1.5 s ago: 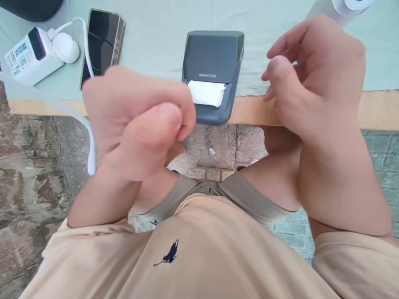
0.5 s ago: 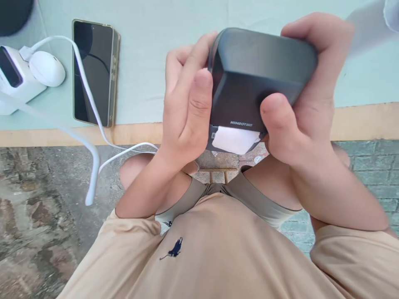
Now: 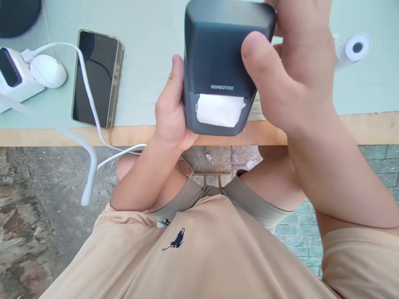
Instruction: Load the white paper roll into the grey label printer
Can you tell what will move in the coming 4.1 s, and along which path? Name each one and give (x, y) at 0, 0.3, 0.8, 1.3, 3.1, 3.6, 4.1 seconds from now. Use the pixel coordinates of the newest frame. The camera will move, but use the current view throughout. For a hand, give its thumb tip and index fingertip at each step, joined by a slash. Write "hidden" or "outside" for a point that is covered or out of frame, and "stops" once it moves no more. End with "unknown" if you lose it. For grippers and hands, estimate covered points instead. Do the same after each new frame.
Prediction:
grey label printer: (224, 68) (225, 88) (235, 93) (247, 86) (242, 86) (239, 88) (233, 96)
thin white paper roll with wide black core: (219, 110) (214, 133) (234, 102) (241, 96) hidden hidden hidden
thick white paper roll with narrow core: (352, 50) (352, 50) (352, 50) (352, 50) (352, 50) (368, 38) (259, 69)
left hand: (176, 50)/(230, 41) (186, 76)/(217, 80) (217, 90)/(227, 77) (222, 82)/(238, 71) (215, 78)/(238, 79) (215, 79)/(236, 79) (218, 80)/(234, 68)
right hand: (248, 49)/outside (233, 117)/(248, 6) unknown

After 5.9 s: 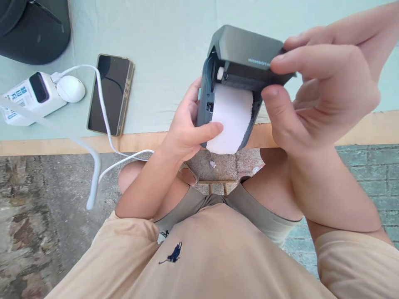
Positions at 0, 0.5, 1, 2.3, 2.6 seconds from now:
grey label printer: (236, 87) (234, 98) (232, 100) (238, 98) (239, 95)
thick white paper roll with narrow core: (232, 112) (224, 140) (224, 140) (236, 111) (235, 109)
left hand: (231, 119)/(223, 80) (213, 105)/(216, 76) (215, 101)/(223, 81) (221, 97)/(229, 83) (218, 92)/(230, 76)

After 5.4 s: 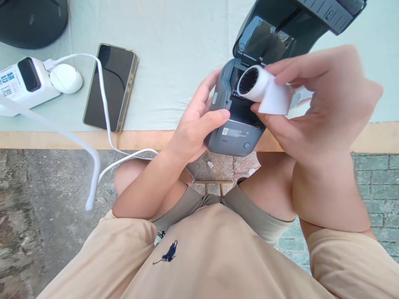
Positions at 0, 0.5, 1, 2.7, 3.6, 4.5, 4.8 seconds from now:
grey label printer: (240, 104) (241, 91) (247, 94) (244, 100) (243, 101) (243, 99) (244, 98)
thin white paper roll with wide black core: (265, 88) (235, 104) (244, 115) (245, 106) outside (377, 44) (377, 44)
thick white paper roll with narrow core: (302, 98) (302, 98) (302, 98) (302, 98) (302, 98) (300, 85) hidden
left hand: (228, 110)/(234, 72) (229, 111)/(233, 74) (246, 133)/(212, 56) (223, 90)/(236, 79) (219, 88)/(232, 71) (216, 89)/(234, 70) (220, 89)/(232, 68)
right hand: (268, 107)/(272, 87) (239, 138)/(241, 126) unknown

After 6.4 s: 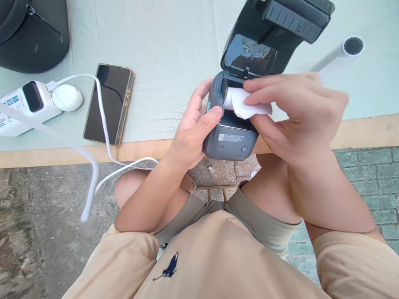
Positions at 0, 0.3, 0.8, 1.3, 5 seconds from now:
grey label printer: (236, 110) (238, 102) (239, 104) (247, 109) (232, 110)
thick white paper roll with narrow core: (244, 101) (236, 116) (242, 121) (249, 128) (297, 80)
left hand: (221, 102)/(226, 81) (221, 112)/(224, 81) (237, 126)/(221, 78) (234, 145)/(216, 69) (205, 100)/(223, 88)
right hand: (259, 110)/(251, 104) (239, 134)/(239, 128) (241, 137)/(248, 100) (284, 99)/(296, 40) (272, 94)/(282, 75)

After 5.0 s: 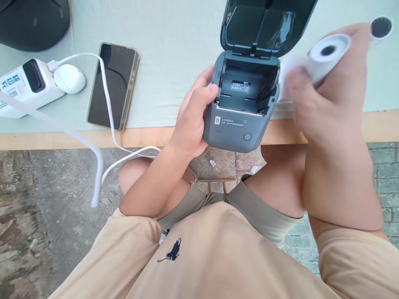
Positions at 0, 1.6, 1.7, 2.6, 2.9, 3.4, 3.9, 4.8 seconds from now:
grey label printer: (243, 93) (244, 98) (242, 99) (248, 98) (249, 94) (251, 93) (256, 90) (254, 97)
thin white paper roll with wide black core: (379, 30) hidden (272, 84) (254, 88) (253, 100) (251, 105) (252, 109) (252, 130)
thick white paper roll with narrow core: (315, 62) hidden hidden (297, 93) stops
left hand: (215, 80)/(235, 67) (227, 91)/(238, 67) (231, 92)/(241, 66) (231, 86)/(241, 64) (229, 93)/(249, 65) (246, 115)/(239, 63) (243, 131)/(233, 65) (247, 125)/(240, 71)

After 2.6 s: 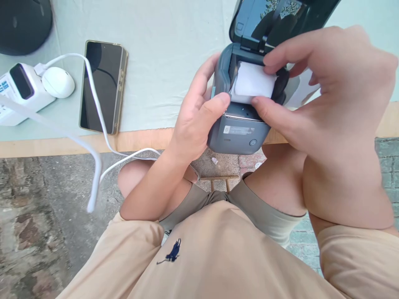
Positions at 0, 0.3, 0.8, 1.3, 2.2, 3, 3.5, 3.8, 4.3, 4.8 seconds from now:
grey label printer: (246, 96) (247, 91) (249, 89) (255, 85) (253, 94) (248, 95) (250, 96) (252, 95) (260, 87) (256, 90)
thin white paper roll with wide black core: (253, 83) (252, 98) (249, 104) (251, 108) (251, 133) (240, 139) (243, 138) (242, 135) (258, 98) (257, 99)
left hand: (224, 83)/(237, 55) (222, 92)/(246, 56) (244, 116)/(234, 54) (241, 133)/(229, 56) (245, 128)/(236, 64) (241, 107)/(241, 75) (215, 75)/(243, 79) (213, 71)/(236, 75) (236, 101)/(244, 65) (235, 92)/(246, 70)
right hand: (259, 104)/(265, 72) (272, 114)/(261, 108) unknown

